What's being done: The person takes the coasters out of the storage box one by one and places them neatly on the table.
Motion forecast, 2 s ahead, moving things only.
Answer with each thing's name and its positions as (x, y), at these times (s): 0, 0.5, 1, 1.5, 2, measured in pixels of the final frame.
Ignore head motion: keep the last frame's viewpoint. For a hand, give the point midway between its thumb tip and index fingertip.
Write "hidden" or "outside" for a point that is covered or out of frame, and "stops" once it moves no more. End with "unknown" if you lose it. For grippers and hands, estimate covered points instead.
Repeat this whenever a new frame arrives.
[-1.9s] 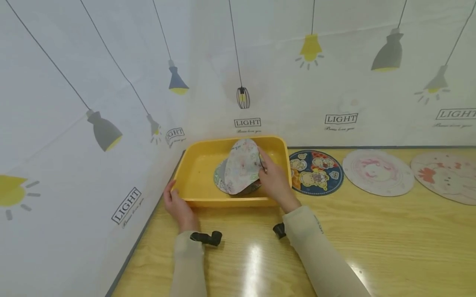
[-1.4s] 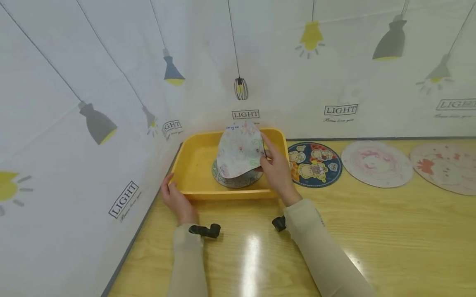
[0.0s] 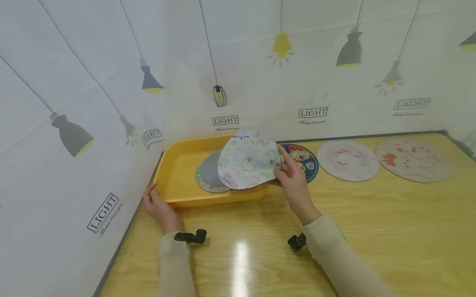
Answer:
white pastel floral coaster: (249, 160) (265, 161) (284, 166) (306, 169) (336, 169)
right hand: (275, 157) (291, 158) (309, 162) (332, 161) (360, 161)

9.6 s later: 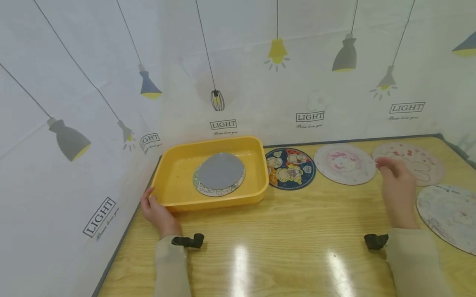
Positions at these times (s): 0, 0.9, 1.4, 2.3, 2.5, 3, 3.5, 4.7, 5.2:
right hand: (376, 160) (314, 157) (285, 157) (247, 162) (243, 163) (239, 161) (235, 163) (234, 173) (233, 178)

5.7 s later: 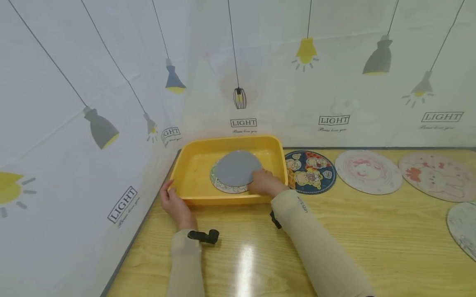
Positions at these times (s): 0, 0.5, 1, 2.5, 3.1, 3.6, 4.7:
right hand: (251, 182) (251, 179) (249, 173) (243, 175) (251, 168) (255, 160) (258, 160)

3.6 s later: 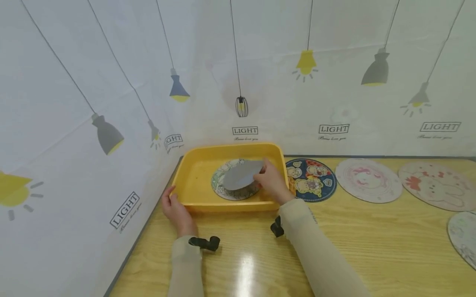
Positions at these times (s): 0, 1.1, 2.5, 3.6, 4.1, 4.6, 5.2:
plain gray round coaster: (243, 175) (243, 177) (246, 169) (243, 172) (240, 167) stops
right hand: (256, 166) (259, 166) (258, 161) (256, 164) (256, 161) (259, 160) (264, 158)

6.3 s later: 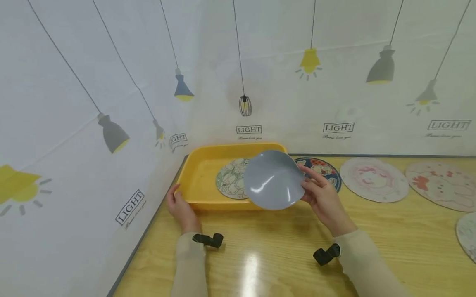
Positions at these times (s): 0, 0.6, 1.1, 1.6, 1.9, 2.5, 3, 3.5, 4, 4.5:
plain gray round coaster: (274, 180) (297, 194) (322, 200) (345, 210) (363, 217) (390, 228) (404, 232) (412, 233) stops
right hand: (298, 173) (319, 182) (341, 185) (360, 188) (374, 191) (400, 203) (412, 204) (422, 209) (431, 210) (430, 212)

